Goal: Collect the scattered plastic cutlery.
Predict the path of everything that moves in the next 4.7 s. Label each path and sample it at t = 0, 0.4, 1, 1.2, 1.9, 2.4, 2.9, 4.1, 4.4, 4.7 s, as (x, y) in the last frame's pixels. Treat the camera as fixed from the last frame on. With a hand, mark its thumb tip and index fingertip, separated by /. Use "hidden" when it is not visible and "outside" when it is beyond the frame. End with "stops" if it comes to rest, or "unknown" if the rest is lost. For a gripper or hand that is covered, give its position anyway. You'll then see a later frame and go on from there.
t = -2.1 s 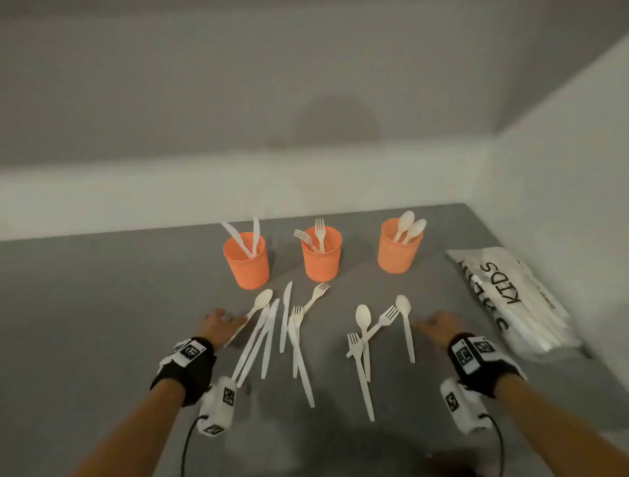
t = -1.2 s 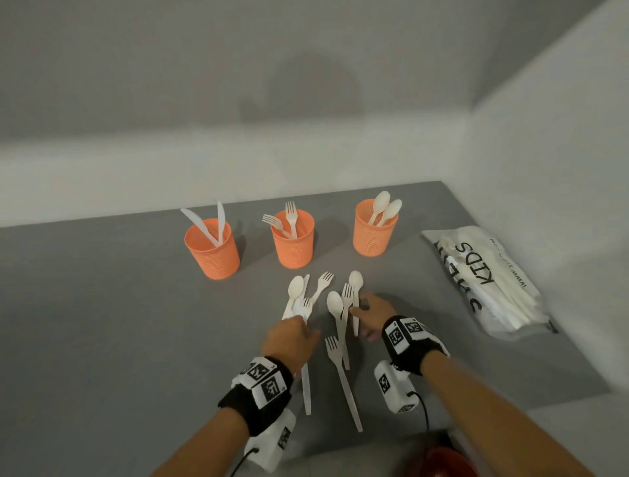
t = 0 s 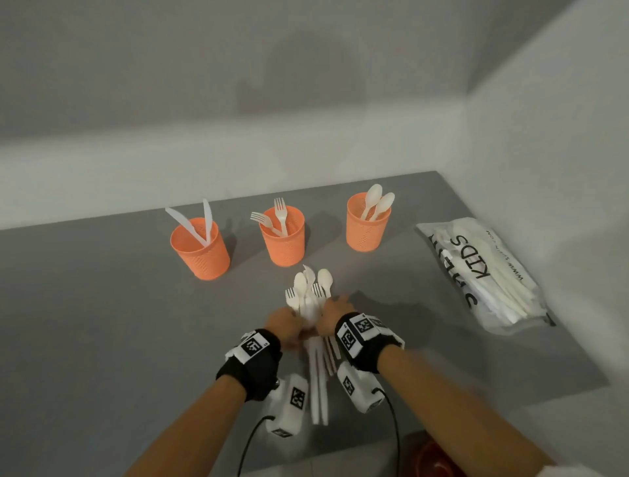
bunch of white plastic cutlery: (313, 320) (309, 307) (300, 316) (297, 312) (299, 274) (369, 243) (368, 272) (351, 213) (335, 214) (329, 213)
left hand: (301, 327)/(305, 333) (309, 324)/(314, 324) (297, 336)/(304, 336) (297, 354)/(302, 353) (341, 379)/(355, 362) (378, 338)/(376, 321) (366, 324)/(365, 317) (321, 266)/(353, 276) (314, 233)/(335, 231) (292, 219)/(330, 231)
right hand: (312, 324)/(333, 297) (331, 328)/(329, 296) (323, 322)/(318, 303) (318, 318)/(316, 300) (313, 291)/(315, 292) (371, 269)/(375, 262) (375, 301)/(382, 291) (329, 218)/(334, 209) (311, 215)/(324, 201) (302, 212)/(315, 204)

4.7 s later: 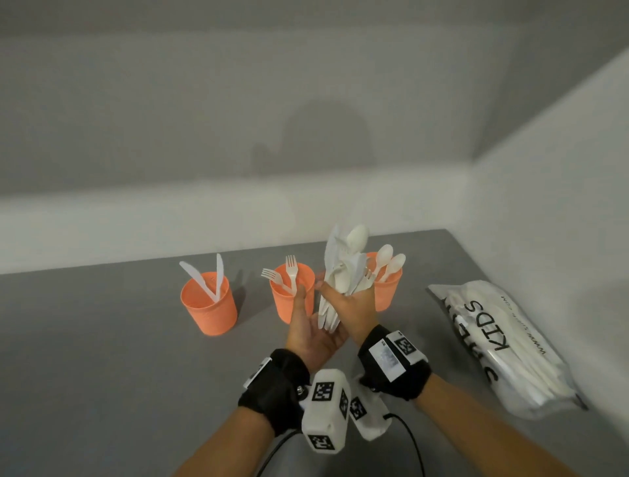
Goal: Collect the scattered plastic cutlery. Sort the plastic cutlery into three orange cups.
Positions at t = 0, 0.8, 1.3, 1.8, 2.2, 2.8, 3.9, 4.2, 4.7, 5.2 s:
bunch of white plastic cutlery: (341, 275) (345, 294) (338, 307) (338, 299) (329, 303) (329, 312) (308, 307) (296, 318) (315, 306) (331, 305)
white plastic knife: hidden hidden hidden hidden (318, 299) (312, 301) (210, 265) (215, 277) stops
left hand: (305, 280)/(342, 294) (334, 320)/(351, 323) (361, 340)/(361, 347) (317, 283)/(311, 281) (318, 279)/(308, 277) (302, 267)/(306, 271) (211, 250)/(206, 240) (297, 301)/(304, 295) (335, 279)/(316, 275) (311, 282)/(305, 279)
right hand: (315, 275)/(328, 266) (322, 302)/(324, 297) (314, 319)/(305, 322) (323, 322)/(325, 309) (317, 333)/(312, 314) (309, 328)/(311, 318) (289, 325)/(289, 318) (284, 340)/(281, 339) (297, 316)/(293, 321) (317, 292)/(308, 310)

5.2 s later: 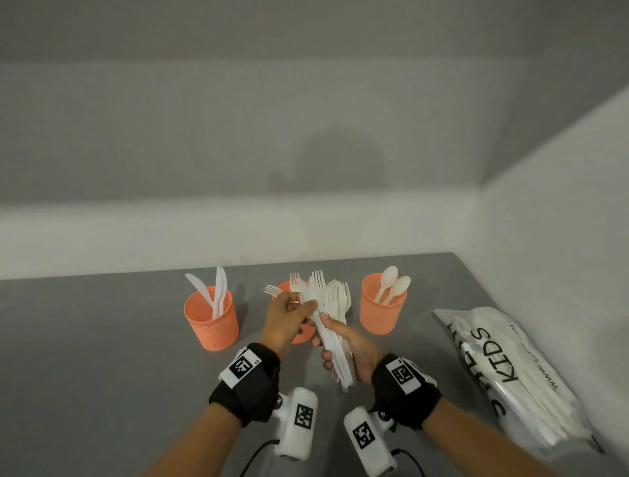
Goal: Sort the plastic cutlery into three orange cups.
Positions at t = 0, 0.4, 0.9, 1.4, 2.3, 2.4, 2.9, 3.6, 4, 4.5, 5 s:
bunch of white plastic cutlery: (332, 325) (331, 323) (326, 325) (323, 324) (332, 322) (324, 322) (318, 316) (312, 325) (320, 322) (319, 313) (313, 321)
white plastic knife: (320, 325) (314, 323) (310, 325) (307, 321) (256, 283) (216, 270) (205, 286) (213, 293) hidden hidden hidden
white plastic knife: hidden hidden hidden hidden hidden hidden (307, 314) (296, 329) (218, 276) (213, 291) (213, 291)
left hand: (313, 300)/(307, 297) (301, 288)/(307, 296) (304, 290)/(314, 300) (299, 284)/(307, 294) (236, 253)/(227, 241) (196, 236)/(183, 214) (209, 282)/(205, 267) (286, 304)/(281, 299) (198, 247)/(183, 229) (201, 287)/(202, 270) (296, 278)/(298, 296)
right hand: (319, 311)/(309, 329) (317, 314)/(309, 331) (316, 312)/(300, 332) (312, 312)/(299, 329) (316, 314)/(311, 321) (310, 313)/(303, 322) (305, 312)/(303, 324) (294, 319)/(288, 326) (301, 319)/(302, 327) (301, 313)/(306, 326) (291, 319)/(297, 330)

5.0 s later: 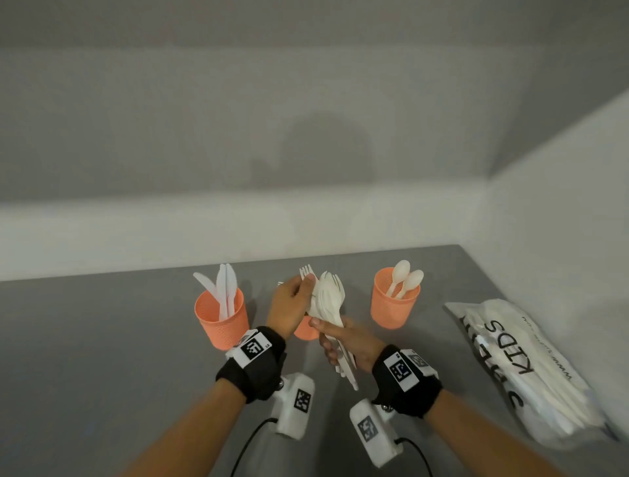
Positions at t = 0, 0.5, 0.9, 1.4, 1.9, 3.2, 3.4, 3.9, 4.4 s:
bunch of white plastic cutlery: (332, 320) (374, 324) (384, 314) (388, 326) (384, 328) (383, 331) (379, 316) (392, 316) (410, 263)
white plastic fork: (314, 293) (304, 260) (313, 288) (313, 288) (313, 288) (313, 288) (313, 288) (313, 288) hidden
bunch of white plastic forks: hidden hidden hidden (352, 317) (346, 295) (350, 311) (354, 306) (356, 319) (302, 269)
left hand: (312, 276)/(314, 294) (285, 223)/(300, 222) (388, 307)/(384, 309) (357, 285)/(360, 297) (375, 299)/(368, 306) (383, 303)/(371, 297) (386, 290)/(374, 291) (376, 293)/(383, 305) (317, 235)/(318, 259)
right hand: (309, 319)/(316, 329) (355, 324)/(364, 332) (373, 326)/(368, 315) (384, 325)/(376, 325) (366, 333)/(369, 334) (363, 342)/(361, 341) (369, 325)/(366, 310) (381, 300)/(371, 311) (387, 263)/(396, 273)

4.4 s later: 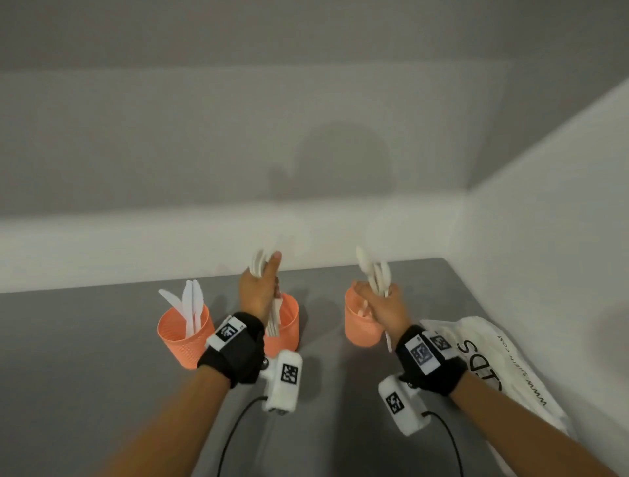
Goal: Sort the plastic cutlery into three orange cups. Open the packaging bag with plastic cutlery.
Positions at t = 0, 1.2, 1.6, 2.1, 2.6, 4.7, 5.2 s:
bunch of white plastic cutlery: (377, 280) (362, 291) stops
printed plastic cutlery bag: (506, 379) (506, 379) (506, 379) hidden hidden hidden (241, 418)
bunch of white plastic forks: (265, 287) (259, 304) (265, 305) stops
left hand: (277, 253)/(276, 277) (282, 292)/(285, 288) (287, 306)/(295, 297) unknown
right hand: (350, 281)/(360, 291) (366, 285)/(357, 277) (389, 296)/(378, 290) unknown

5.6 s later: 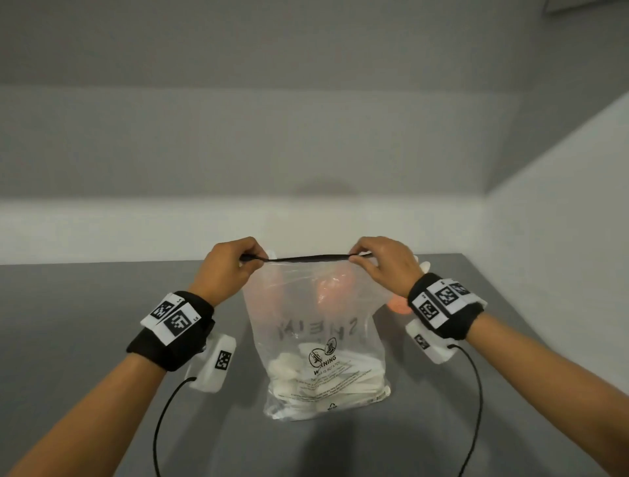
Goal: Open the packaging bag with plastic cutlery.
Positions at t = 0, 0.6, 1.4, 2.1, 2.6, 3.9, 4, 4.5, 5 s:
printed plastic cutlery bag: (319, 339) (324, 342) (327, 351) (329, 354) (334, 359) (344, 362) (346, 365) (340, 370) (343, 364)
left hand: (260, 261)/(265, 260) (296, 261)/(280, 272) (280, 298)/(283, 310) (316, 309)/(306, 321) (315, 341)/(300, 350) (314, 327)/(311, 339) (324, 342)/(320, 353) (297, 331)/(308, 345) (299, 326)/(307, 342)
right hand: (349, 256)/(350, 255) (370, 256)/(381, 261) (384, 277)/(380, 272) (383, 292)/(379, 292) (377, 308)/(372, 312) (373, 337)/(372, 352) (382, 327)/(376, 332) (369, 355)/(375, 348) (384, 322)/(368, 335)

